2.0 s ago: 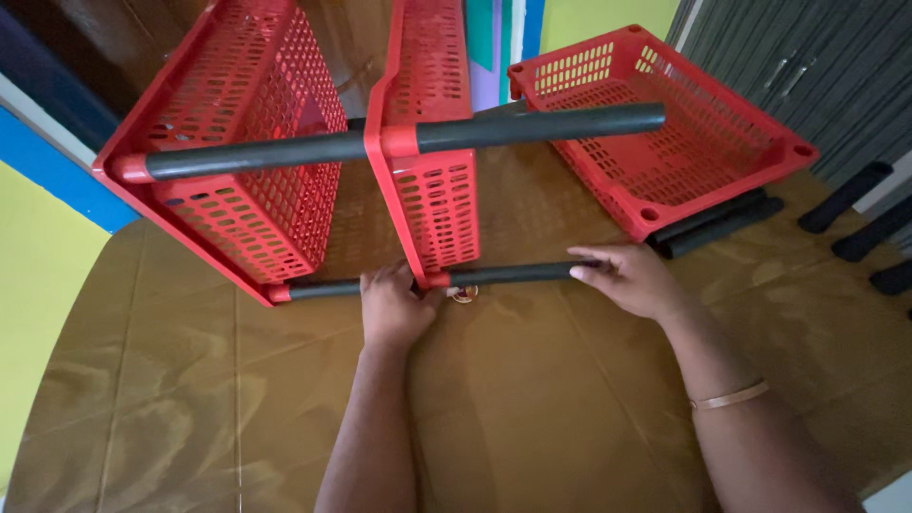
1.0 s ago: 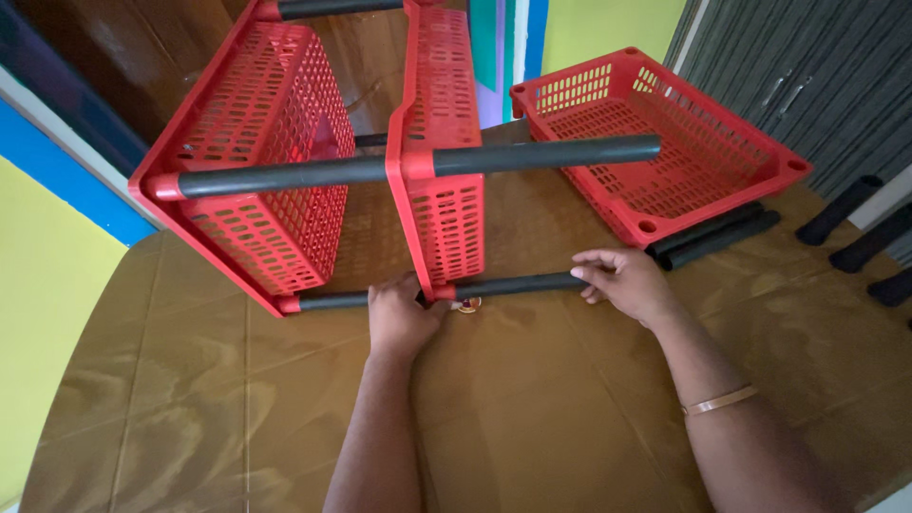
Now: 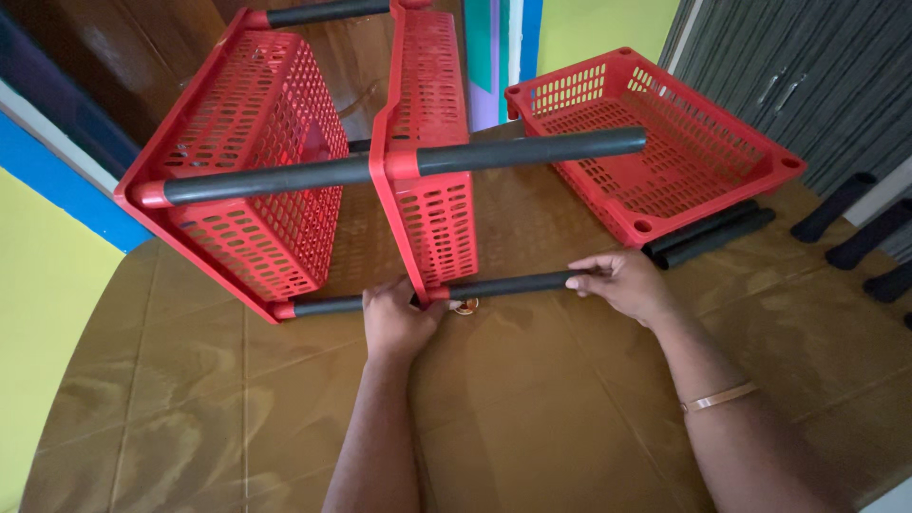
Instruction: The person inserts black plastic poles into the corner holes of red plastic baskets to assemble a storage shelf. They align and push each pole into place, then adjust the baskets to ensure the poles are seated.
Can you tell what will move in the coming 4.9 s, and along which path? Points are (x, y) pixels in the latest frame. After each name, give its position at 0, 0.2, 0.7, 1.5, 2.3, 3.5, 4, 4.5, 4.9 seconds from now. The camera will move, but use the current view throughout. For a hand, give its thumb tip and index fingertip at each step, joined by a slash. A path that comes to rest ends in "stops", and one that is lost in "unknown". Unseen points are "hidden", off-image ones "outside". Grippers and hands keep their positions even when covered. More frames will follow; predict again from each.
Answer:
right hand: (572, 283)/(569, 268) (571, 283)/(569, 267) (572, 284)/(573, 270) (558, 294)/(559, 274) (558, 294)/(553, 264) (560, 297)/(553, 266) (556, 294)/(547, 258) (554, 298)/(549, 266) (548, 287)/(551, 254)

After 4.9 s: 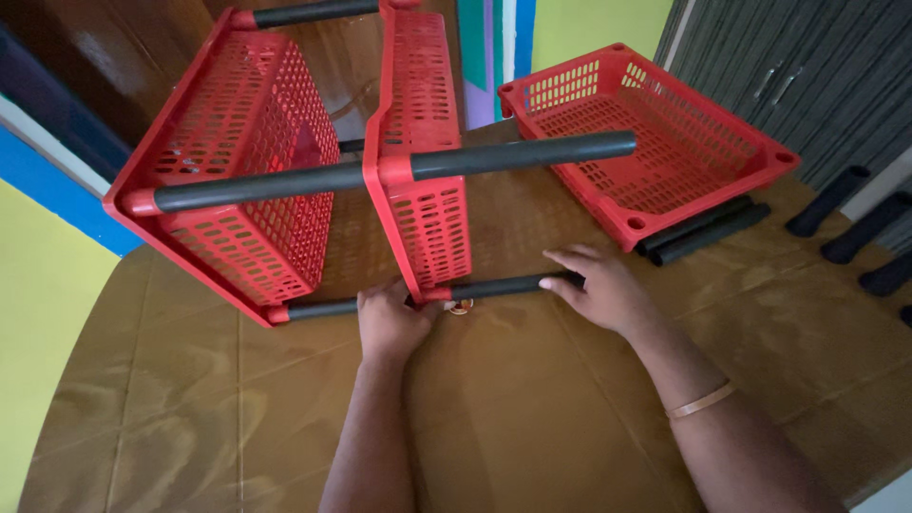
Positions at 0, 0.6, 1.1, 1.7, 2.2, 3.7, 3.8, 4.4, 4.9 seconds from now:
right hand: (544, 285)/(546, 252) (564, 257)/(566, 247) (566, 260)/(565, 253) (560, 272)/(565, 260) (554, 279)/(554, 260) (544, 296)/(543, 267) stops

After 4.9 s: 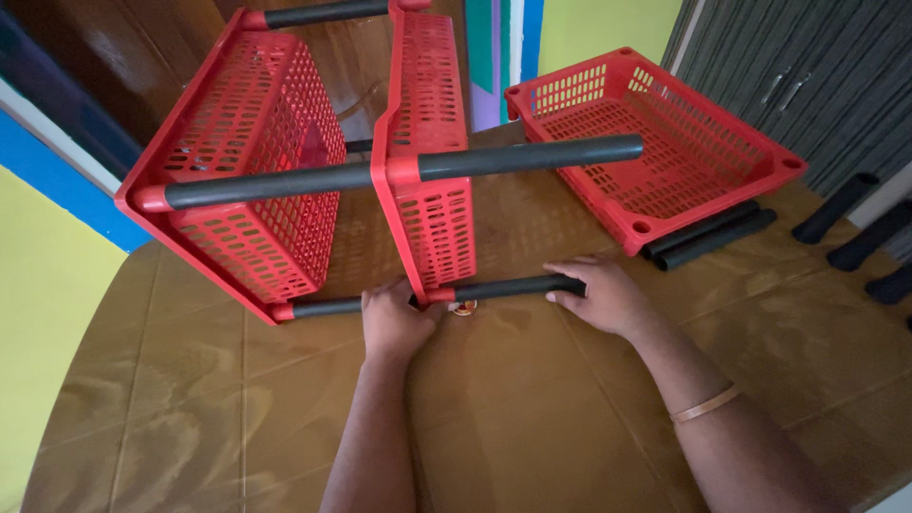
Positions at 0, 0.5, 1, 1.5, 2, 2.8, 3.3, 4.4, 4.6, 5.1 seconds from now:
black plastic pole: (520, 286) (520, 287) (520, 287) (520, 286) (521, 285) (537, 296) (672, 228) (749, 202) (740, 223) (724, 264)
right hand: (549, 298)/(546, 266) (549, 296)/(545, 265) (552, 296)/(545, 267) (550, 290)/(548, 259) (566, 260)/(567, 250) (569, 301)/(543, 275) (655, 260)/(653, 227) (763, 217)/(733, 202) (729, 221)/(736, 216) (706, 251)/(719, 251)

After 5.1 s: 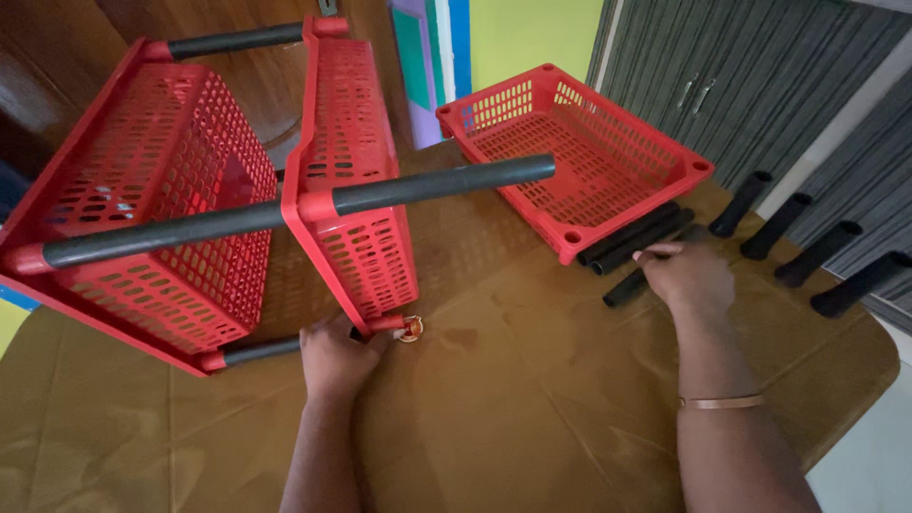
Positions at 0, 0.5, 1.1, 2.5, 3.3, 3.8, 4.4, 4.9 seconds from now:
black plastic pole: (653, 268) (653, 260) (658, 259) (657, 257) (654, 254) (659, 255) stops
right hand: (636, 256)/(648, 255) (643, 249)/(668, 236) (627, 245)/(639, 241) (634, 253)/(657, 269) (637, 251)/(680, 234) (597, 277)/(659, 221) (608, 261)/(667, 223) (658, 237)/(692, 225)

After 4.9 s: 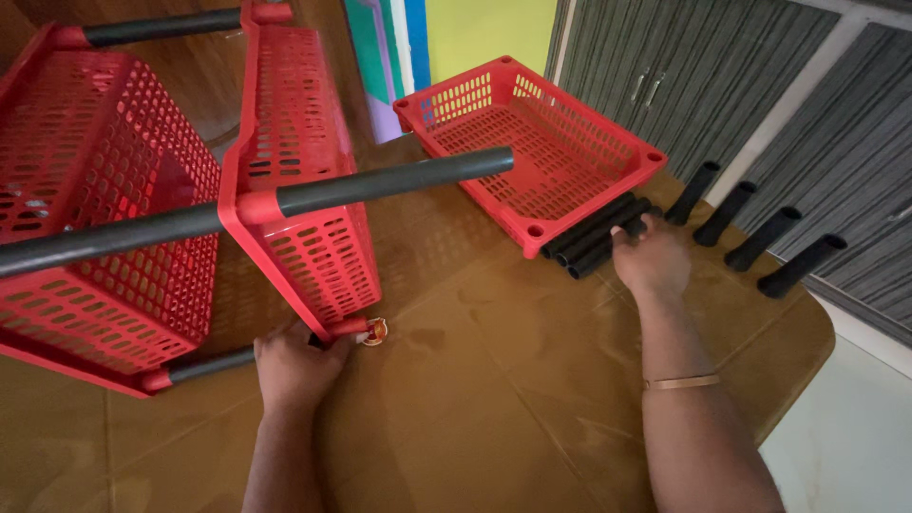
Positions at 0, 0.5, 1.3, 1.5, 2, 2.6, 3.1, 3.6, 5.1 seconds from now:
left hand: (351, 332)/(330, 332) (358, 336)/(329, 333) (353, 335)/(329, 332) (353, 335)/(331, 333) (353, 334)/(331, 332) (353, 333)/(329, 337) (291, 301)/(279, 302) (251, 232)/(212, 241) (254, 228)/(255, 221)
right hand: (615, 230)/(647, 218) (617, 232)/(634, 214) (601, 233)/(603, 226) (603, 227)/(607, 220) (584, 236)/(590, 227) (558, 228)/(561, 217) (536, 232)/(534, 221) (533, 149)/(497, 156) (513, 146)/(500, 149)

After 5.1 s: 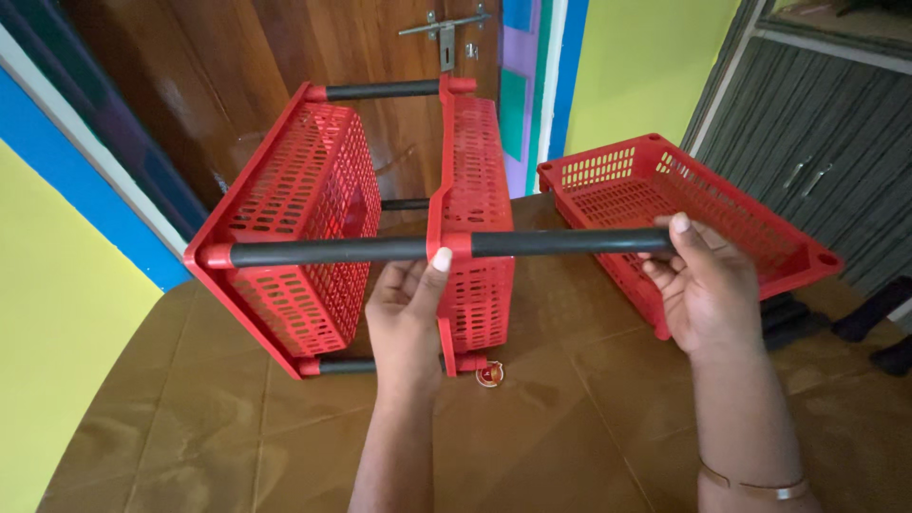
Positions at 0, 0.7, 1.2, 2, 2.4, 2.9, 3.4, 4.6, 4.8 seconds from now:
right hand: (681, 220)/(665, 221) (676, 226)/(673, 220) (671, 221)/(676, 202) (588, 260)/(586, 232) (582, 260)/(585, 233) (588, 263)/(584, 226) (601, 258)/(592, 229) (657, 227)/(681, 194) (676, 217)/(653, 234)

